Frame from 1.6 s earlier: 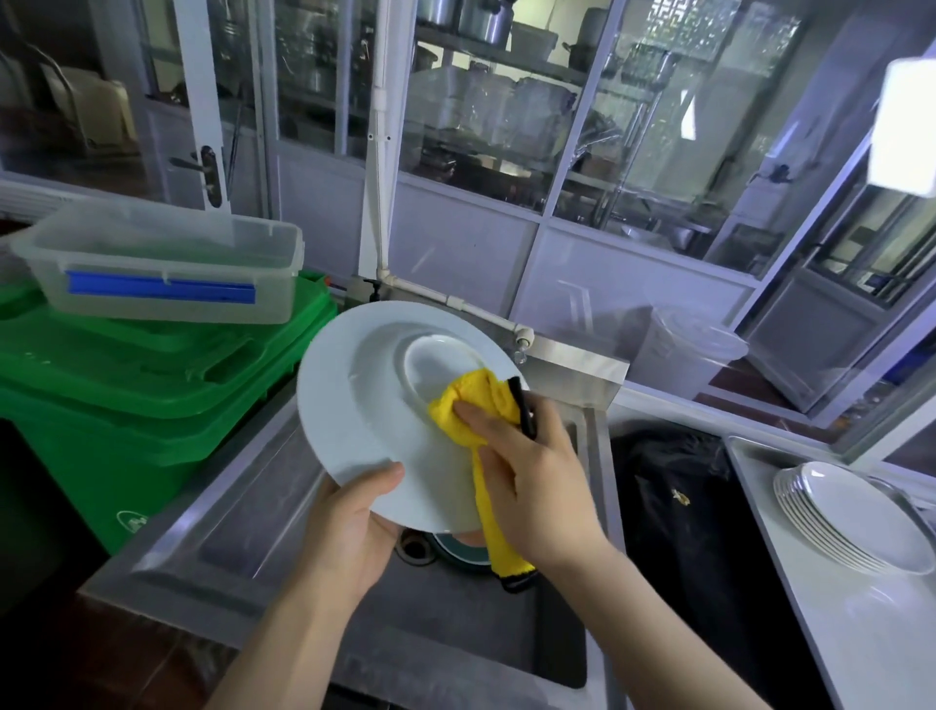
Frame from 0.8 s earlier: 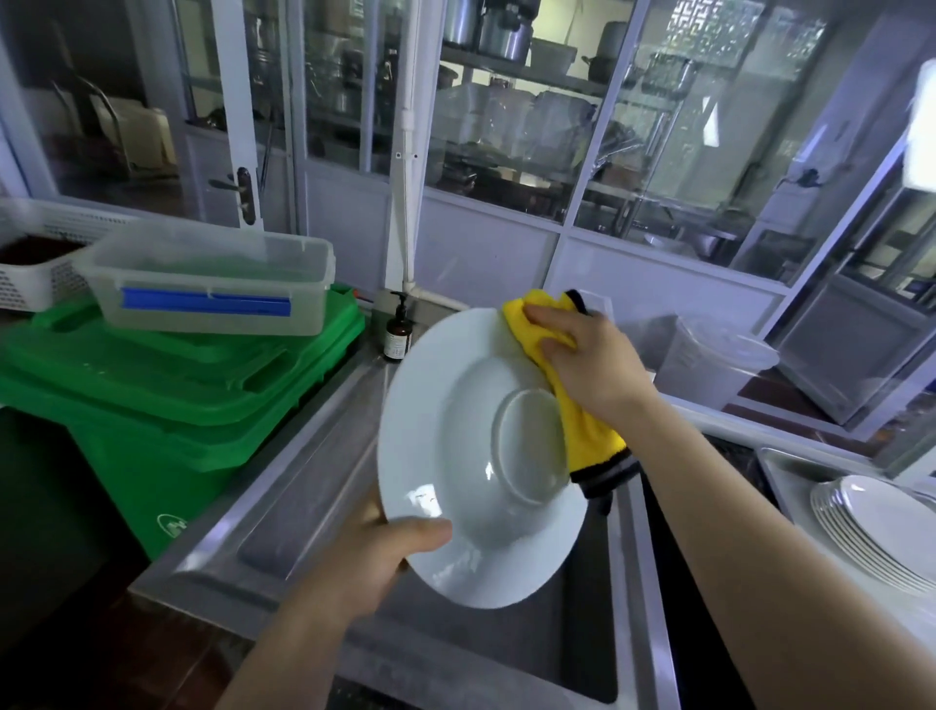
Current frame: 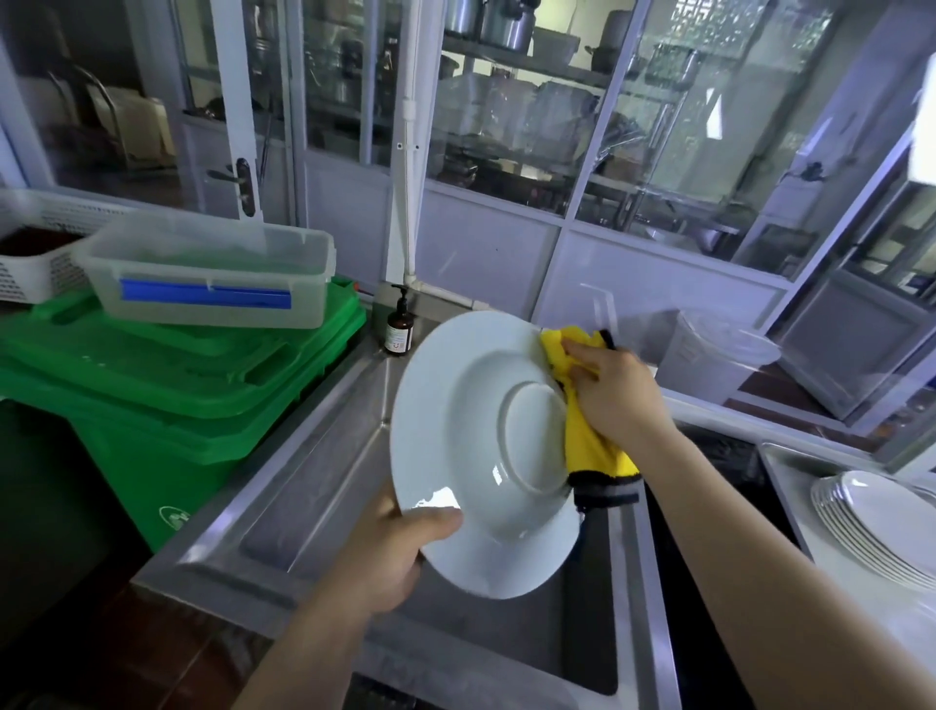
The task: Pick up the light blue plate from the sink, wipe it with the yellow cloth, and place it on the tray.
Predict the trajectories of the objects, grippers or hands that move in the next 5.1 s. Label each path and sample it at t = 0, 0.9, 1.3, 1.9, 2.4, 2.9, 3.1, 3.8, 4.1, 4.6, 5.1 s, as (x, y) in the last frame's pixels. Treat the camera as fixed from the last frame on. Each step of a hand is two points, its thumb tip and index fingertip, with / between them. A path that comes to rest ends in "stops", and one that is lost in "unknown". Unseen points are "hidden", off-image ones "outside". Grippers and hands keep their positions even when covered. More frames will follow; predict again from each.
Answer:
light blue plate: (487, 454) (430, 427) (438, 441) (438, 430) (443, 433) (478, 420) (490, 423) (449, 388) (446, 391) (457, 422) (497, 460)
yellow cloth with black trim: (588, 414) (434, 447) (540, 462) (558, 460) (597, 444) (627, 486) (653, 479) (556, 444) (504, 431) (574, 479) (588, 535)
left hand: (467, 529)/(476, 470) (438, 496)/(439, 434) (425, 488)/(426, 434) (420, 491)/(421, 433) (392, 478)/(403, 405) (444, 501)/(458, 419) (365, 432)/(435, 405) (447, 419)/(439, 373) (429, 413)/(450, 388) (452, 456)/(450, 406) (491, 492)/(499, 454)
right hand: (575, 363)/(561, 333) (450, 499)/(405, 469) (534, 434)/(502, 405) (555, 427)/(509, 405) (595, 393)/(596, 358) (589, 405)/(576, 392) (609, 400)/(584, 383) (524, 421)/(545, 380) (474, 445)/(469, 396) (560, 475)/(543, 440) (571, 536)/(550, 498)

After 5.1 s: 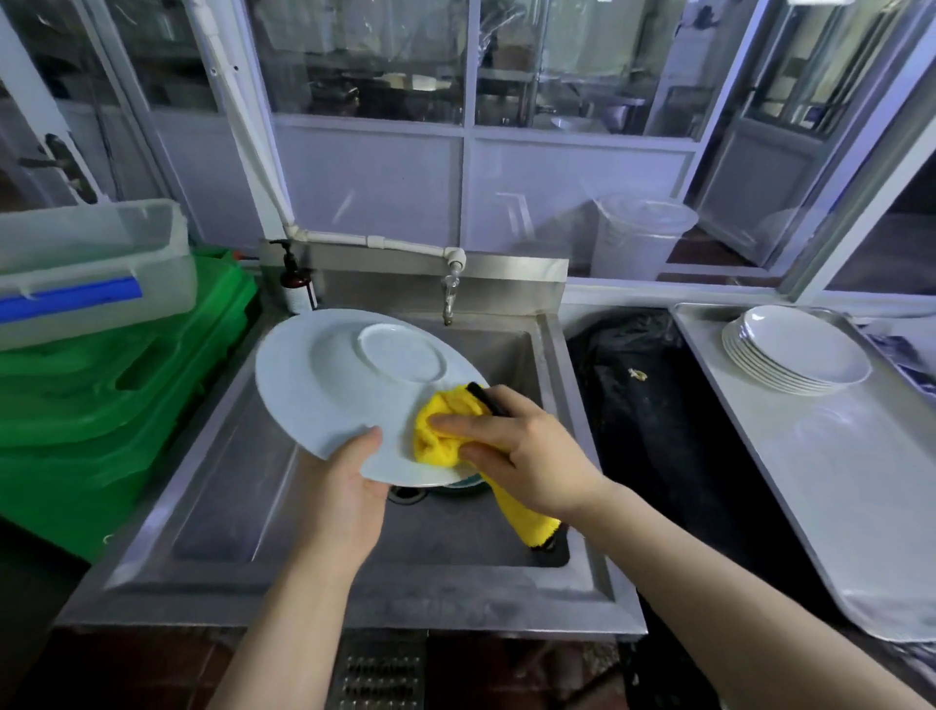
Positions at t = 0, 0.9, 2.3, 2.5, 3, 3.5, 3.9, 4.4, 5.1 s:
light blue plate: (374, 395) (418, 453) (460, 414) (468, 408) (464, 430) (453, 449) (461, 452) (482, 457) (460, 464)
yellow cloth with black trim: (465, 442) (587, 578) (585, 584) (585, 584) (585, 584) (590, 578) (579, 465) (486, 449) (589, 542)
left hand: (377, 428)/(375, 388) (396, 475)/(397, 440) (390, 385)/(371, 358) (361, 409)/(390, 401) (404, 486)/(414, 434) (405, 503)/(415, 447) (421, 517)/(439, 461) (451, 523)/(460, 512) (429, 527)/(452, 477)
right hand: (466, 447)/(437, 416) (578, 571)/(560, 534) (508, 445)/(501, 416) (533, 431)/(514, 415) (549, 433)/(534, 431) (593, 567)/(572, 508) (583, 467)/(574, 433) (478, 461)/(462, 450) (592, 526)/(572, 506)

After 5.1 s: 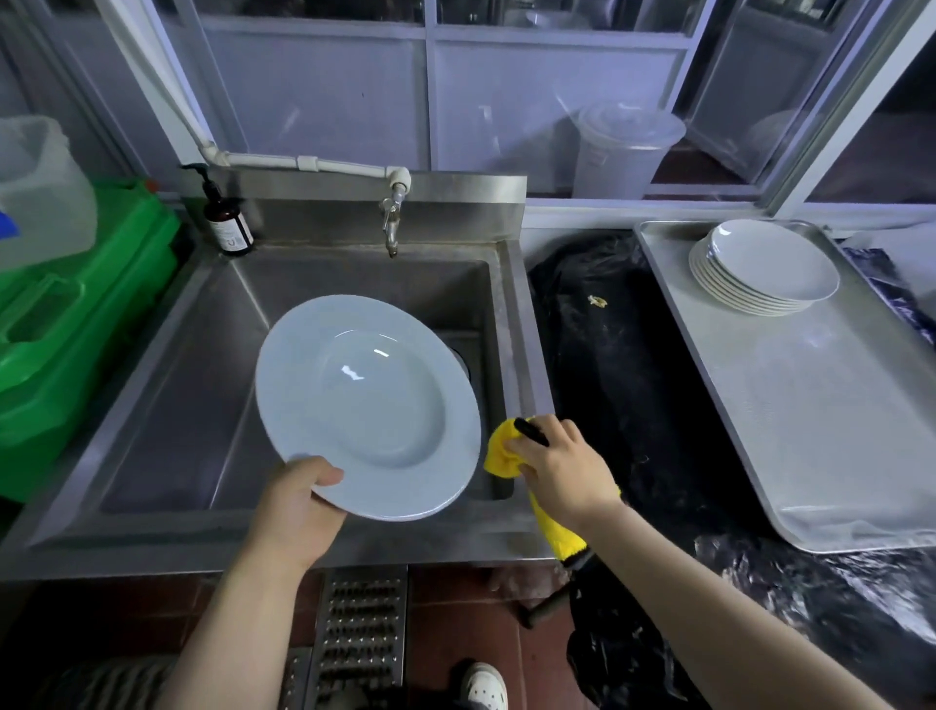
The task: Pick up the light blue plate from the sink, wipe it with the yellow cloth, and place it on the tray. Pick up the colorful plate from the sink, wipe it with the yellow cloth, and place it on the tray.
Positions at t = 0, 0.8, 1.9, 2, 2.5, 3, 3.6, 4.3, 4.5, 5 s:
light blue plate: (369, 405) (400, 386) (842, 402) (844, 404) (845, 399) (810, 379) stops
yellow cloth with black trim: (526, 476) (528, 508) stops
left hand: (342, 472)/(356, 420) (330, 389)/(349, 362) (605, 318)/(627, 310) (609, 319)/(629, 311) (612, 327)/(629, 318) (582, 333)/(607, 324) (315, 366)/(339, 346) (253, 426)/(267, 414) (251, 444)/(265, 429) (255, 449)/(267, 434)
right hand: (529, 459)/(511, 440) (492, 408)/(480, 388) (901, 462)/(907, 453) (898, 457)/(902, 448) (867, 454)/(860, 452) (818, 448)/(786, 440) (544, 408)/(530, 403) (430, 417)/(429, 422) (426, 418)/(428, 435) (433, 425)/(434, 429)

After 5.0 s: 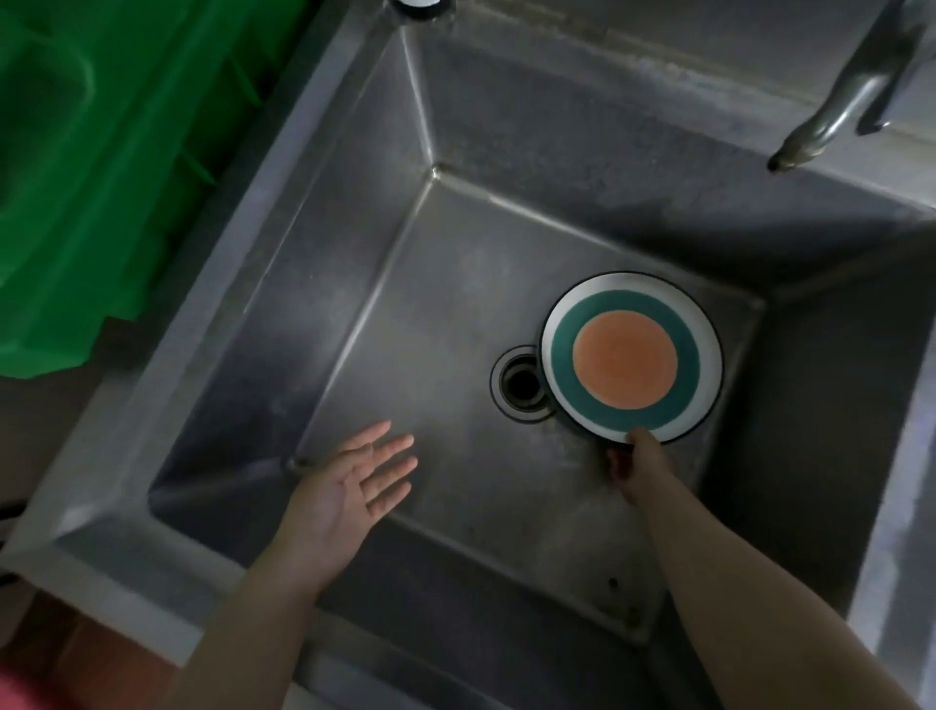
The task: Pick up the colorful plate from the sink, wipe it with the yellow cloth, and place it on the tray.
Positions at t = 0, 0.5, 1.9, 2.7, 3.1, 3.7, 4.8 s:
teal and orange plate: (629, 359) (628, 369) hidden hidden hidden hidden (603, 658)

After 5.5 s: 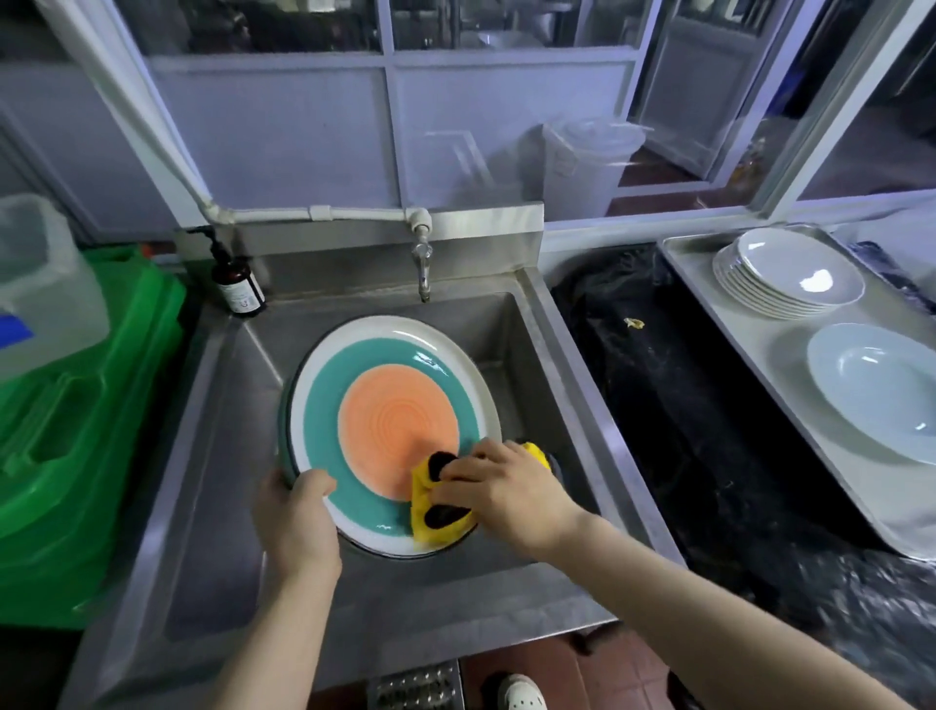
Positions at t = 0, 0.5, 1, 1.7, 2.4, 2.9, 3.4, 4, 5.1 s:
yellow cloth with black trim: (450, 498) (443, 511) (429, 465) (368, 468) (393, 441) (416, 404) (417, 467) (352, 367) (325, 469)
teal and orange plate: (395, 433) (393, 441) (403, 448) (401, 447) (395, 471) (389, 472) (316, 423) (379, 445) (351, 427)
left hand: (325, 481)/(327, 470) (325, 468)/(323, 467) (326, 450)/(337, 476) (323, 446)/(338, 450) (336, 495)/(338, 466) (320, 502)/(321, 494) (238, 476)/(235, 461) (303, 481)/(295, 489) (252, 418)/(278, 429)
right hand: (464, 497)/(435, 498) (464, 511)/(425, 505) (453, 466)/(411, 446) (359, 476)/(345, 423) (357, 404)/(356, 364) (397, 366)/(390, 321) (421, 476)/(395, 463) (350, 366)/(338, 315) (305, 503)/(293, 440)

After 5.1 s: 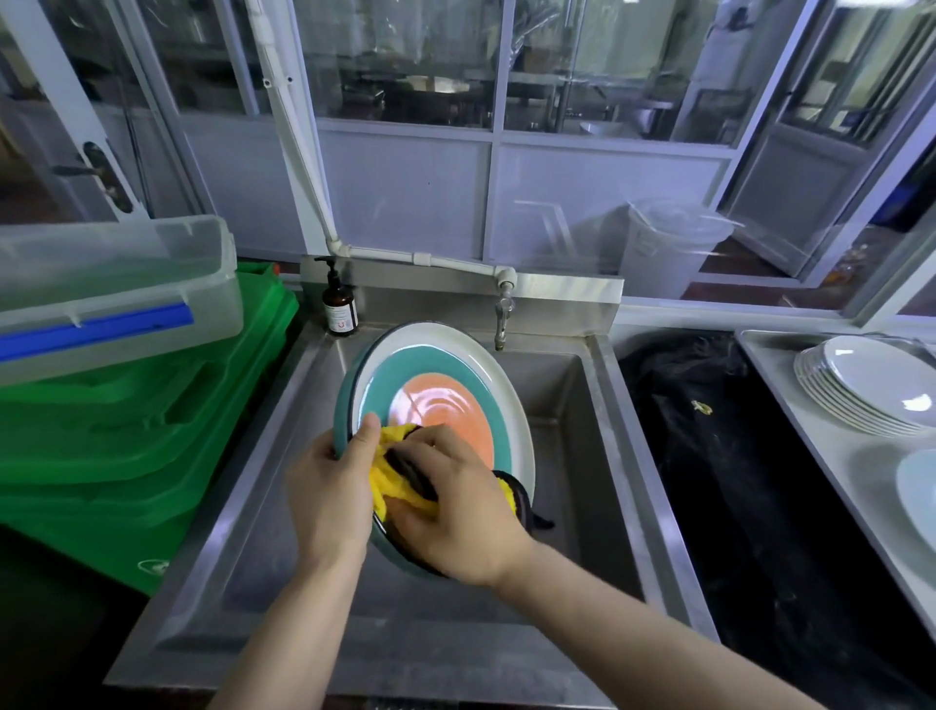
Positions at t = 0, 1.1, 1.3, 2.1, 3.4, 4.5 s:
yellow cloth with black trim: (405, 476) (547, 488) (551, 447) (538, 480) (483, 441) (560, 373)
teal and orange plate: (437, 442) (432, 463) (437, 462) (443, 483) (466, 415) (435, 342)
left hand: (365, 417)/(379, 431) (370, 439)/(365, 456) (376, 444)/(371, 450) (388, 475)/(360, 497) (436, 434)/(446, 410) (347, 331)/(362, 344)
right hand: (387, 500)/(386, 444) (501, 498)/(487, 487) (540, 442)/(527, 422) (539, 400)/(531, 412) (481, 362)/(484, 391) (557, 302)/(529, 307)

